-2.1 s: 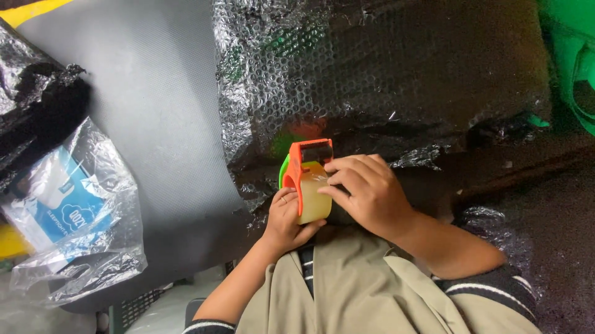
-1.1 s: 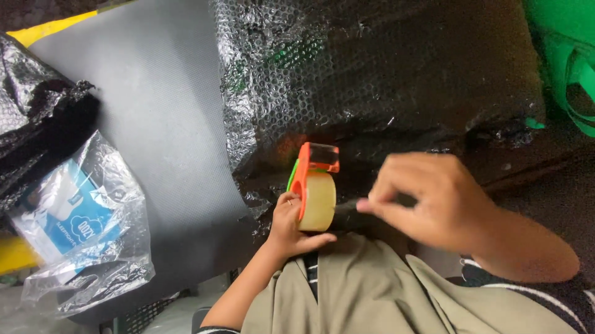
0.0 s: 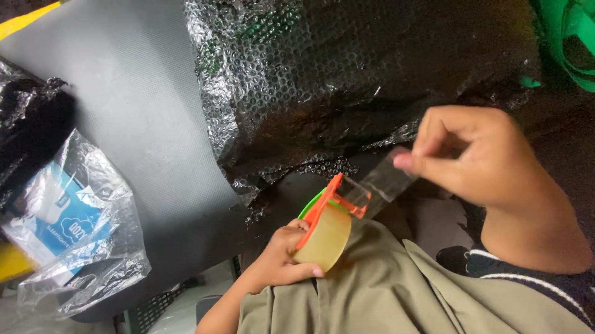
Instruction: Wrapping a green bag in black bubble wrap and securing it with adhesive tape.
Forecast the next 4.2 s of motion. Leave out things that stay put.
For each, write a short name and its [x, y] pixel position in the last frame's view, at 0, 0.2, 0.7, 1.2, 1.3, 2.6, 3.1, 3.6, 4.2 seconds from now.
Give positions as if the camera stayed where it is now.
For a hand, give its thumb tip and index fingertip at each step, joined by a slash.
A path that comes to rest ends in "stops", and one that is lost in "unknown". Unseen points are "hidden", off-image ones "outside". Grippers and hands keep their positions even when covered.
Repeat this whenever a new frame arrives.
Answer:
orange and green tape dispenser with tape roll: [325, 225] [318, 233] [319, 242] [320, 236] [318, 237] [124, 238] stops
strip of clear tape: [385, 180] [372, 174] [362, 194] [360, 211] [374, 206] outside outside outside outside
left hand: [323, 273]/[314, 259] [308, 282]/[295, 263] [312, 287]/[297, 272] [318, 281]/[305, 266] [316, 282]/[302, 269] [208, 86]/[187, 46] [250, 86]/[245, 48] [177, 64]/[161, 32] [228, 80]/[222, 48]
right hand: [404, 165]/[430, 164] [387, 156]/[405, 152] [366, 178]/[381, 176] [364, 208]/[379, 210] [378, 203]/[391, 203] [261, 48]/outside [248, 21]/outside [251, 65]/outside [253, 64]/[227, 2]

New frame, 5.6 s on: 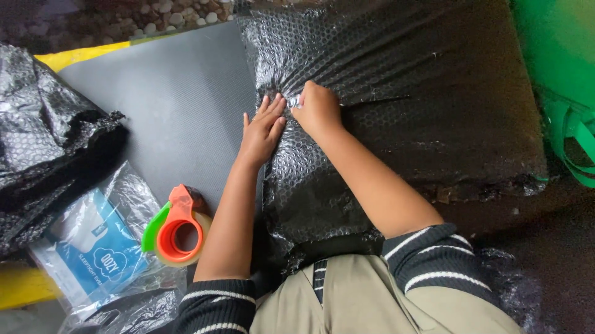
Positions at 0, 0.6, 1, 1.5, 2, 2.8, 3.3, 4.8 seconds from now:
orange and green tape dispenser with tape roll: [178, 229] [178, 229] [178, 229] [178, 229] [178, 229] [178, 229] [178, 229] [145, 215]
green bag wrapped in black bubble wrap: [395, 107] [395, 107] [395, 107] [395, 107] [395, 107] [395, 107] [395, 107] [286, 101]
strip of clear tape: [292, 101] [276, 102] [274, 106] [276, 99] [269, 95] [276, 103] [265, 107] [168, 91]
left hand: [283, 120]/[285, 99] [278, 123]/[274, 99] [274, 125]/[231, 94] [270, 125]/[246, 95] [268, 129]/[255, 99] [265, 133]/[269, 107] [223, 139]/[223, 119] [165, 224]/[117, 197]
right hand: [297, 111]/[305, 104] [274, 144]/[280, 102] [270, 150]/[271, 117] [273, 152]/[263, 106] [267, 154]/[264, 106] [267, 160]/[280, 109] [376, 130]/[394, 81] [412, 160]/[423, 142]

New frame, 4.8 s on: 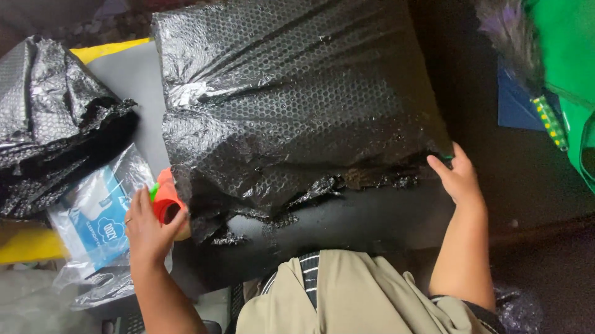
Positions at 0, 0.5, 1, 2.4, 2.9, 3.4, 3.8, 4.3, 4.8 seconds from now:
orange and green tape dispenser with tape roll: [168, 202] [112, 228] [294, 196] [350, 197] [350, 197] [348, 192] [351, 217] [347, 228] [354, 230]
strip of clear tape: [191, 92] [195, 91] [200, 80] stops
left hand: [186, 212]/[146, 187] [128, 254]/[79, 225] [297, 241]/[269, 185] [353, 242]/[338, 224] [354, 241]/[335, 225] [347, 231]/[329, 221] [347, 258]/[333, 235] [335, 260]/[324, 249] [336, 260]/[329, 250]
right hand: [424, 158]/[437, 141] [426, 163]/[439, 143] [444, 154]/[465, 140] [369, 177]/[372, 179] [365, 181]/[373, 184] [357, 192]/[366, 194] [383, 194]/[389, 197] [410, 205]/[410, 199] [471, 226]/[471, 222]

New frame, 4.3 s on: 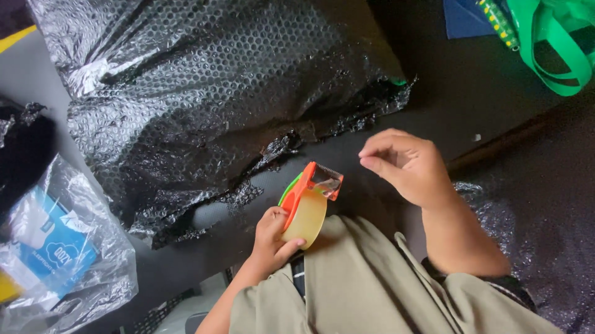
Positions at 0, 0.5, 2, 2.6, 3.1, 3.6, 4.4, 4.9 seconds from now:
orange and green tape dispenser with tape roll: [307, 206] [312, 208] [312, 207] [315, 204] [311, 202] [317, 209] [328, 212] [320, 222]
strip of clear tape: hidden hidden hidden hidden hidden hidden [365, 202] [368, 169]
left hand: [305, 240]/[291, 232] [306, 240]/[296, 231] [303, 239]/[297, 229] [309, 236]/[299, 229] [312, 233]/[298, 229] [321, 243]/[307, 231] [332, 254]/[312, 237] [314, 256]/[304, 240]
right hand: [366, 166]/[364, 160] [439, 164]/[438, 160] [437, 158]/[434, 163] [424, 176]/[424, 188] [325, 182]/[329, 179] [326, 206]/[327, 212] [372, 188]/[376, 198] [378, 160]/[382, 160]

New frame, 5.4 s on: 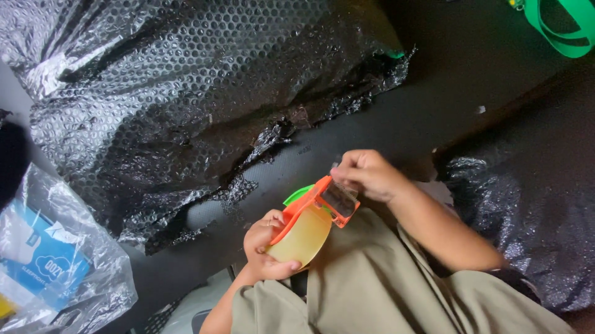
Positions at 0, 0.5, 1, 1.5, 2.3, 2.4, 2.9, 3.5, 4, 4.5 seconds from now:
orange and green tape dispenser with tape roll: [306, 225] [325, 222] [329, 213] [331, 210] [300, 178] [301, 181] [305, 182] [323, 200] [323, 212] [324, 208]
strip of clear tape: [342, 176] [369, 190] [492, 137] [492, 126] [482, 117] stops
strip of clear tape: hidden hidden hidden hidden hidden hidden hidden hidden [371, 145] [358, 145]
left hand: [298, 260]/[283, 248] [335, 267]/[304, 254] [334, 254]/[306, 242] [335, 245]/[306, 239] [320, 223]/[298, 206] [320, 224]/[297, 208] [332, 227]/[304, 206] [335, 262]/[316, 224] [321, 257]/[316, 229] [317, 256]/[317, 221]
right hand: [340, 173]/[348, 176] [367, 179]/[379, 185] [503, 140]/[507, 130] [486, 124]/[496, 120] [352, 158]/[358, 130] [327, 161]/[331, 137] [322, 167]/[327, 163] [338, 185]/[353, 188] [380, 125]/[407, 121] [361, 130]/[383, 126]

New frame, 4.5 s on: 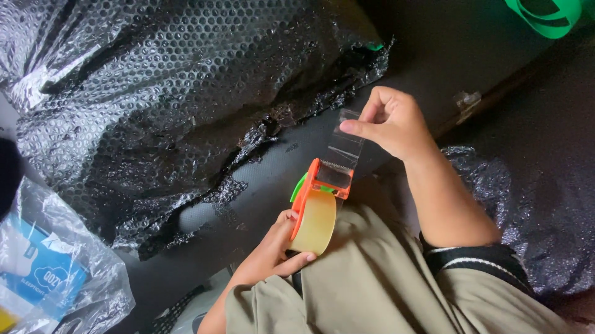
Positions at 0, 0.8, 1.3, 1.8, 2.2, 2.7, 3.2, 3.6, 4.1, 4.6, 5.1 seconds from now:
orange and green tape dispenser with tape roll: [316, 208] [316, 211] [330, 212] [334, 205] [331, 200] [330, 198] [320, 193] [294, 184] [295, 182] [299, 192] [313, 206]
strip of clear tape: [345, 143] [336, 160] [358, 174] [437, 159] [468, 127] [449, 129] [454, 126] [442, 124] stops
left hand: [311, 256]/[310, 222] [316, 255]/[310, 237] [329, 257]/[318, 237] [333, 250]/[327, 226] [328, 243]/[324, 223] [330, 240]/[323, 222] [321, 236]/[315, 209] [311, 223]/[298, 202] [316, 223]/[299, 208] [311, 235]/[300, 215] [323, 253]/[303, 232]
right hand: [348, 128]/[370, 122] [331, 151]/[349, 151] [356, 162]/[372, 167] [441, 170]/[441, 166] [476, 126]/[475, 120] [452, 124]/[454, 118] [457, 115]/[476, 87] [326, 161]/[326, 134] [305, 159]/[307, 163] [314, 192]/[328, 187] [358, 191]/[377, 188]

